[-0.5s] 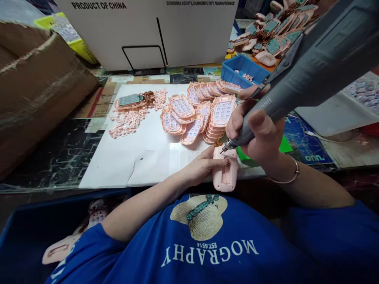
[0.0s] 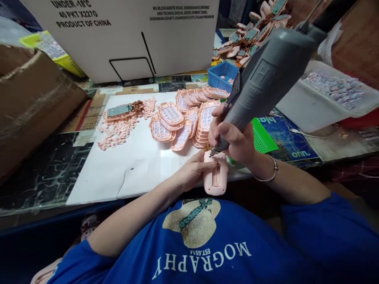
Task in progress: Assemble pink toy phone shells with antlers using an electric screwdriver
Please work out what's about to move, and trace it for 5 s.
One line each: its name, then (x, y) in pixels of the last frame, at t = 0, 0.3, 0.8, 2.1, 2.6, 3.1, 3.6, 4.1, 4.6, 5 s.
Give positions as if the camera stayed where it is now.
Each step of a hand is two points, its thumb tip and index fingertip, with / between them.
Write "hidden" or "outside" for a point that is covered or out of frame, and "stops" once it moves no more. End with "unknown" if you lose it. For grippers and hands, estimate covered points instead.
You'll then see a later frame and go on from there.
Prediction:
pink toy phone with brown antlers: (216, 173) (217, 181) (219, 183) (188, 143) (195, 144) (198, 147) (193, 148) (188, 149) stops
gray electric screwdriver: (264, 80) (303, 46) (288, 61) (285, 116) (326, 75) (291, 90) (281, 98) (275, 100) stops
left hand: (222, 163)/(220, 154) (222, 173)/(223, 167) (220, 187)/(231, 178) (193, 140)/(191, 126) (203, 146)/(201, 134) (186, 132)/(205, 132) (178, 136)/(198, 134) (172, 137)/(191, 133) stops
right hand: (219, 126)/(213, 117) (263, 70)/(269, 69) (258, 76)/(262, 76) (224, 150)/(227, 132) (310, 66)/(291, 60) (277, 82)/(280, 79) (282, 84)/(280, 78) (278, 84)/(283, 82) (276, 86)/(275, 85) (274, 90)/(278, 85)

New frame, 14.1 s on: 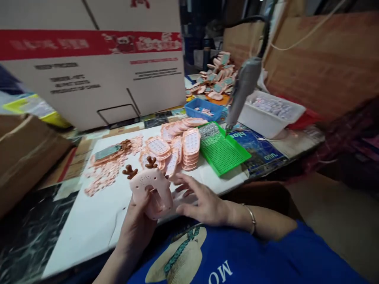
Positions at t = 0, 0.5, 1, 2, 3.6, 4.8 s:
pink toy phone with brown antlers: (152, 192) (267, 152) (199, 187) (168, 186) (168, 191) (173, 191)
gray electric screwdriver: (243, 88) (243, 88) (243, 88) (227, 108) (186, 180) hidden
left hand: (152, 188)/(154, 178) (189, 190)/(189, 181) (203, 188)/(204, 176) (161, 175)/(177, 171) (152, 178)/(176, 174) (154, 175)/(182, 173)
right hand: (175, 213)/(173, 177) (273, 158)/(273, 142) (205, 199)/(200, 169) (230, 122)/(236, 99) (187, 178)/(181, 139) unknown

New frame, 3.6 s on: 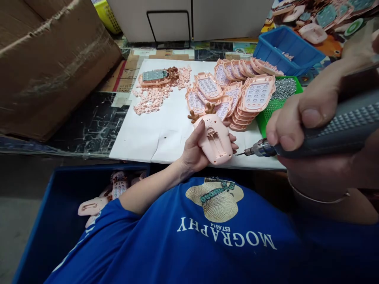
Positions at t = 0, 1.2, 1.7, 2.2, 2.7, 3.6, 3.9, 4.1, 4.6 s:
pink toy phone with brown antlers: (214, 139) (219, 141) (226, 153) (225, 152) (230, 153) (231, 151) (233, 152) stops
gray electric screwdriver: (332, 128) hidden hidden outside outside hidden hidden hidden hidden
left hand: (202, 117)/(227, 125) (206, 115)/(234, 127) (238, 135)/(234, 138) (233, 140)/(233, 136) (241, 141)/(239, 138) (237, 145)/(239, 133) (240, 146)/(243, 134) (249, 149)/(248, 142) (254, 153)/(242, 152)

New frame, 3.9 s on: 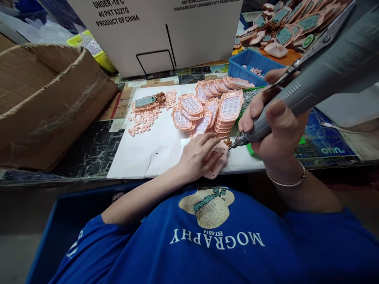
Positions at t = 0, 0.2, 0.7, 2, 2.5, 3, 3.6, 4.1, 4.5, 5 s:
pink toy phone with brown antlers: (216, 159) (216, 159) (215, 158) (214, 157) (216, 157) (215, 156) (215, 157) (207, 156) (190, 146) (196, 139)
gray electric screwdriver: (314, 83) (331, 64) (295, 97) (290, 89) (289, 87) (305, 76) (299, 79) (296, 100) hidden (233, 113)
left hand: (220, 153)/(222, 142) (227, 154)/(228, 148) (230, 158)/(223, 158) (219, 170)/(211, 140) (224, 163)/(212, 136) (220, 153)/(213, 148) (223, 155)/(219, 145) (213, 153)/(208, 145) (193, 141)/(196, 135) (199, 130)/(201, 125)
right hand: (268, 104)/(268, 80) (264, 104)/(265, 80) (263, 112)/(267, 80) (256, 108)/(265, 81) (250, 108)/(257, 84) (262, 104)/(262, 78) (253, 101)/(263, 74) (281, 109)/(281, 71) unknown

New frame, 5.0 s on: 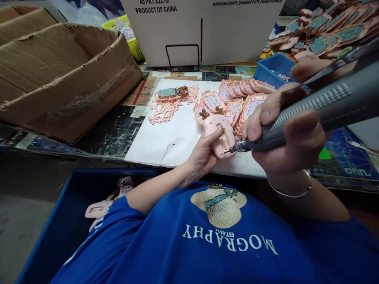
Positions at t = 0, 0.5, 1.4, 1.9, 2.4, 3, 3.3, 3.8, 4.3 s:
pink toy phone with brown antlers: (219, 136) (218, 135) (225, 145) (230, 151) (231, 157) (233, 152) (229, 154) (231, 153) (232, 153)
gray electric screwdriver: (317, 109) (323, 107) hidden hidden hidden (364, 107) (336, 117) (328, 106) (325, 97)
left hand: (225, 128)/(226, 123) (223, 127)/(224, 123) (220, 129)/(234, 133) (229, 137)/(241, 142) (240, 154)/(242, 143) (245, 155)/(241, 156) (222, 151)/(225, 151) (234, 167)/(238, 166) (235, 163)/(237, 164)
right hand: (290, 113)/(291, 89) (291, 116)/(293, 76) unknown

